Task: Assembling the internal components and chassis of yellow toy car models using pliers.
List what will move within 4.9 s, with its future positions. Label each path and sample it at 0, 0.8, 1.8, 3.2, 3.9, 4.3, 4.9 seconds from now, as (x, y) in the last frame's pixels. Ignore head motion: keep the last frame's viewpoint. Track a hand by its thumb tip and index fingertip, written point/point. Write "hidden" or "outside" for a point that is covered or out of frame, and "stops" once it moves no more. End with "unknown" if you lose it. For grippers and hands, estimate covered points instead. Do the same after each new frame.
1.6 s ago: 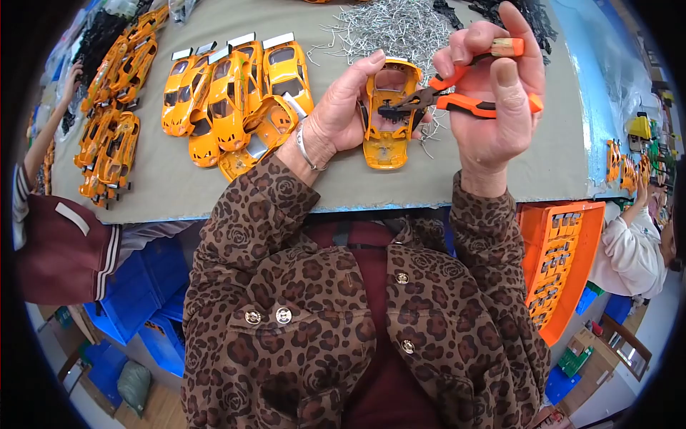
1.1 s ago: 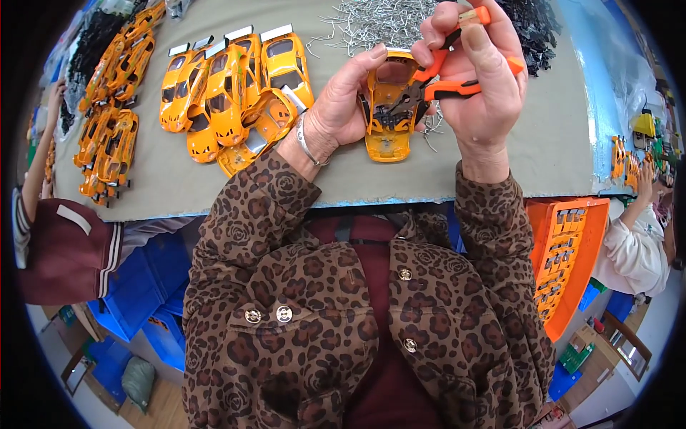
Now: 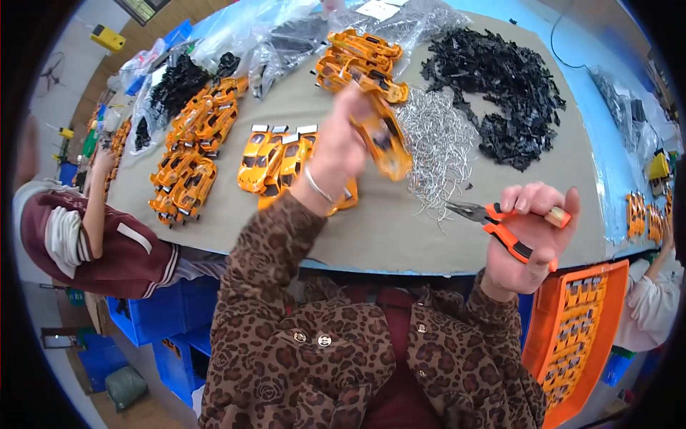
orange-handled pliers: (493, 220) (505, 228) (510, 187) (529, 151) (509, 147) (505, 147) (489, 190)
yellow toy car shell: (253, 157) (253, 157) (229, 153) (411, 211) (409, 207) stops
small black plastic part: hidden hidden hidden hidden (486, 176) (486, 176) (436, 198)
left hand: (349, 84)/(378, 92) (268, 70)/(267, 66) (216, 136)/(218, 134) (410, 175)/(440, 194) (406, 173)/(436, 186) (399, 164)/(437, 188) (401, 150)/(435, 174)
right hand: (555, 278)/(581, 191) (551, 235)/(555, 185) (556, 175)/(559, 148) (566, 134)/(573, 122) (537, 120)/(525, 82) (537, 134)/(522, 95) (548, 187)/(560, 130)

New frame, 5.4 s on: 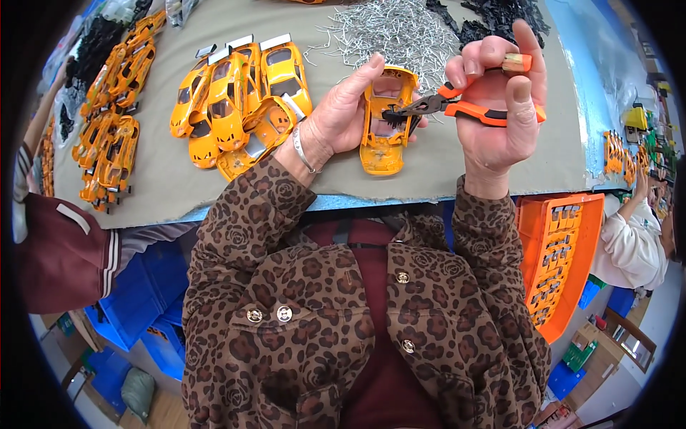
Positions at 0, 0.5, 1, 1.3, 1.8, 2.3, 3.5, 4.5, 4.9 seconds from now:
orange-handled pliers: (450, 100) (424, 95) (414, 85) (417, 140) (425, 150) (494, 138) (507, 138) (545, 82) (540, 92)
yellow toy car shell: (387, 121) (386, 119) (383, 117) (382, 117) (382, 115) outside hidden hidden hidden
yellow toy car shell: (226, 101) (226, 101) (226, 101) (226, 101) (226, 101) (226, 101) (226, 101) (305, 87) (351, 112)
small black plastic part: (394, 117) (386, 120) (381, 126) (378, 128) (377, 133) hidden hidden hidden hidden
left hand: (373, 54)/(420, 86) (373, 51)/(417, 79) (368, 56)/(411, 70) (366, 54)/(408, 72) (378, 58)/(415, 81) outside outside (260, 47)/(338, 45) (322, 62)/(393, 84)
right hand: (532, 90)/(517, 24) (475, 50)/outside (486, 47)/outside (473, 152)/(502, 84) (477, 189)/(517, 109) (560, 166)/(562, 110) (566, 155)/(564, 107) (582, 72)/(586, 59) (588, 97)/(582, 93)

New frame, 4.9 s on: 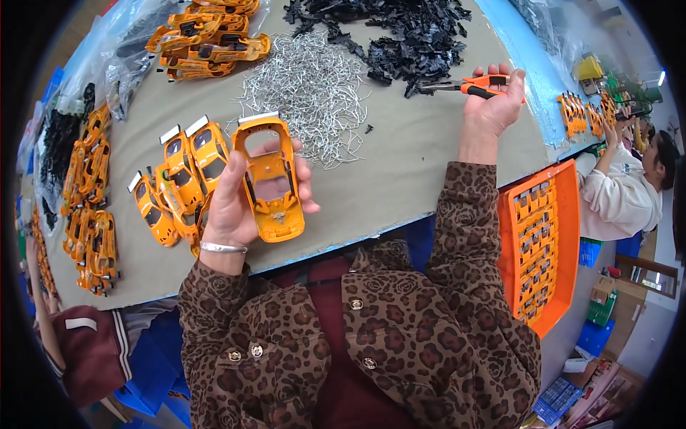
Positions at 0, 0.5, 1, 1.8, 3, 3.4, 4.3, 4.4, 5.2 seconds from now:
orange-handled pliers: (469, 86) (460, 84) (450, 107) (458, 134) (323, 165) (318, 166) (341, 233) (398, 251) (415, 178)
yellow toy car shell: (269, 178) (299, 240) (320, 177) (324, 169) (324, 172) (322, 171) (324, 174) (292, 156) (196, 97)
small black plastic part: (414, 88) (414, 90) (398, 147) (384, 160) (305, 190) (303, 196) (307, 210) (292, 169) hidden
left hand: (221, 150)/(299, 141) (285, 245)/(331, 207) (287, 131)/(346, 141) (279, 115)/(335, 130) (288, 123)/(337, 129) (288, 128)/(333, 126) (293, 128)/(328, 140) (247, 109)/(285, 113) (142, 84)/(146, 87)
right hand: (521, 73)/(516, 70) (508, 72)/(499, 68) (501, 64)/(484, 37) (533, 107)/(520, 62) (348, 113)/(333, 56) (383, 125)/(357, 65) (414, 278)/(435, 157) (486, 327)/(539, 204) (477, 170)/(468, 106)

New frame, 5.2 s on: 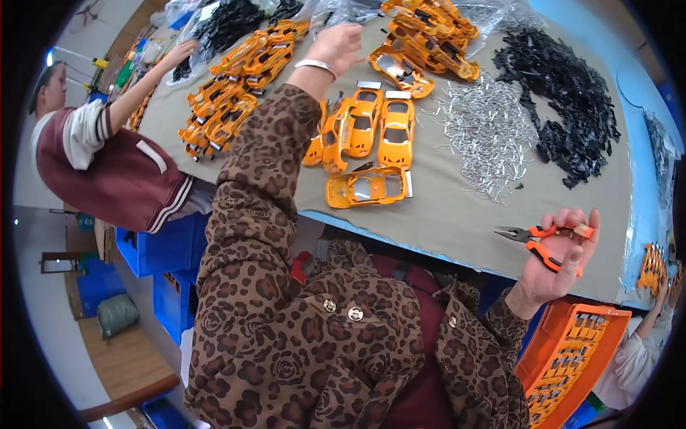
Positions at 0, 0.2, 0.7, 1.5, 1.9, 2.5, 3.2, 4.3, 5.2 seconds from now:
orange-handled pliers: (536, 239) (562, 251) (592, 192) (579, 152) (577, 148) (571, 179) (500, 176) (481, 185) (534, 228)
yellow toy car shell: (315, 145) (315, 145) (309, 129) (330, 200) (429, 198) (459, 178) (461, 182) (456, 181) (413, 59)
yellow toy car shell: (336, 135) (336, 135) (336, 135) (336, 135) (336, 135) (336, 135) (336, 135) (336, 135) (339, 119)
small black plastic part: hidden hidden hidden (543, 153) (540, 156) (539, 178) (462, 177) (451, 186) hidden
left hand: (357, 29)/(354, 33) (336, 71)/(324, 58) (298, 101)/(285, 83) (329, 207)/(358, 190) (417, 135)/(460, 184) (450, 115)/(488, 154) (463, 126)/(493, 158) (458, 127)/(487, 150) (398, 17)/(399, 22)
right hand: (581, 255)/(594, 208) (600, 269)/(612, 226) (631, 198)/(637, 182) (616, 140)/(615, 131) (612, 131)/(610, 123) (606, 166)/(617, 152) (551, 172)/(566, 131) (517, 178)/(538, 135) (583, 284)/(618, 222)

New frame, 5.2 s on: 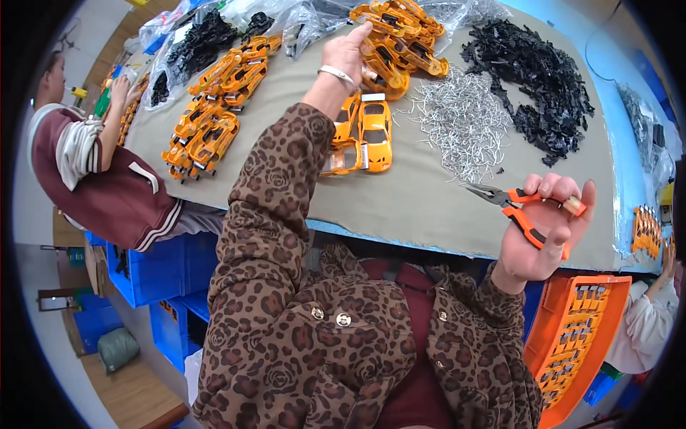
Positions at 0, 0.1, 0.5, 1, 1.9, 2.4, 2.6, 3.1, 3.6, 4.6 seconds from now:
orange-handled pliers: (514, 204) (534, 210) (583, 169) (562, 114) (550, 105) (538, 103) (547, 110) (479, 157) (469, 161) (449, 154)
yellow toy car shell: (311, 118) (311, 118) (310, 119) (392, 155) (436, 177) (433, 178) (428, 175) (433, 173) (437, 179) (437, 179)
small black plastic part: hidden hidden hidden hidden hidden hidden hidden (434, 160) (432, 167) (425, 171)
left hand: (365, 24)/(366, 29) (358, 31)/(345, 29) (316, 105)/(308, 105) (365, 99)/(408, 127) (436, 148)/(459, 169) (437, 149)/(460, 171) (425, 126)/(460, 160) (425, 116)/(460, 143) (434, 124)/(463, 146) (435, 127)/(462, 142)
right hand: (572, 248)/(597, 185) (583, 241)/(604, 188) (617, 165)/(626, 154) (589, 98)/(589, 78) (570, 75)/(561, 50) (545, 71)/(536, 50) (576, 84)/(572, 61) (547, 157)/(544, 105) (515, 154)/(520, 99) (494, 145)/(499, 94)

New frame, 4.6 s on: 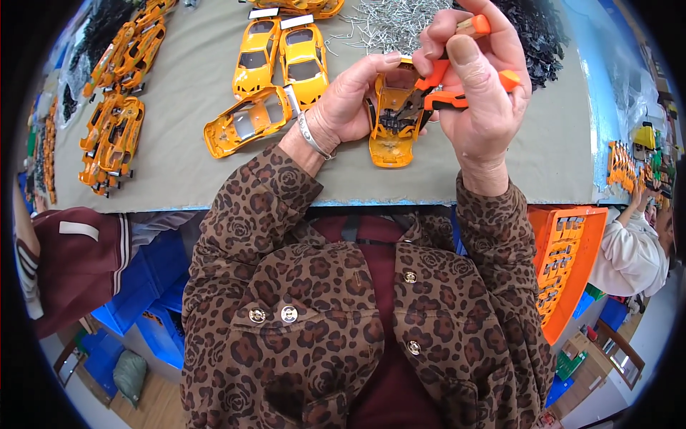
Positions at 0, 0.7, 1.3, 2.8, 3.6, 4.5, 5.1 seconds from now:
orange-handled pliers: (430, 92) (437, 135) (441, 136) (529, 142) (546, 43) outside (592, 73)
yellow toy car shell: (396, 114) (393, 115) (392, 113) outside outside stops
yellow toy car shell: (256, 56) (256, 56) (256, 56) (256, 56) (250, 45) (370, 149) (381, 147)
left hand: (389, 51)/(427, 67) (384, 56)/(430, 79) (383, 51)/(428, 78) outside (245, 69)/(229, 35) (363, 118)/(392, 128) (386, 105)/(416, 119)
right hand: (500, 82)/(514, 11) (499, 151)/(534, 98) (502, 164)/(535, 105) (589, 179)/(602, 120) (586, 35)/(584, 16) outside (614, 45)/(605, 29)

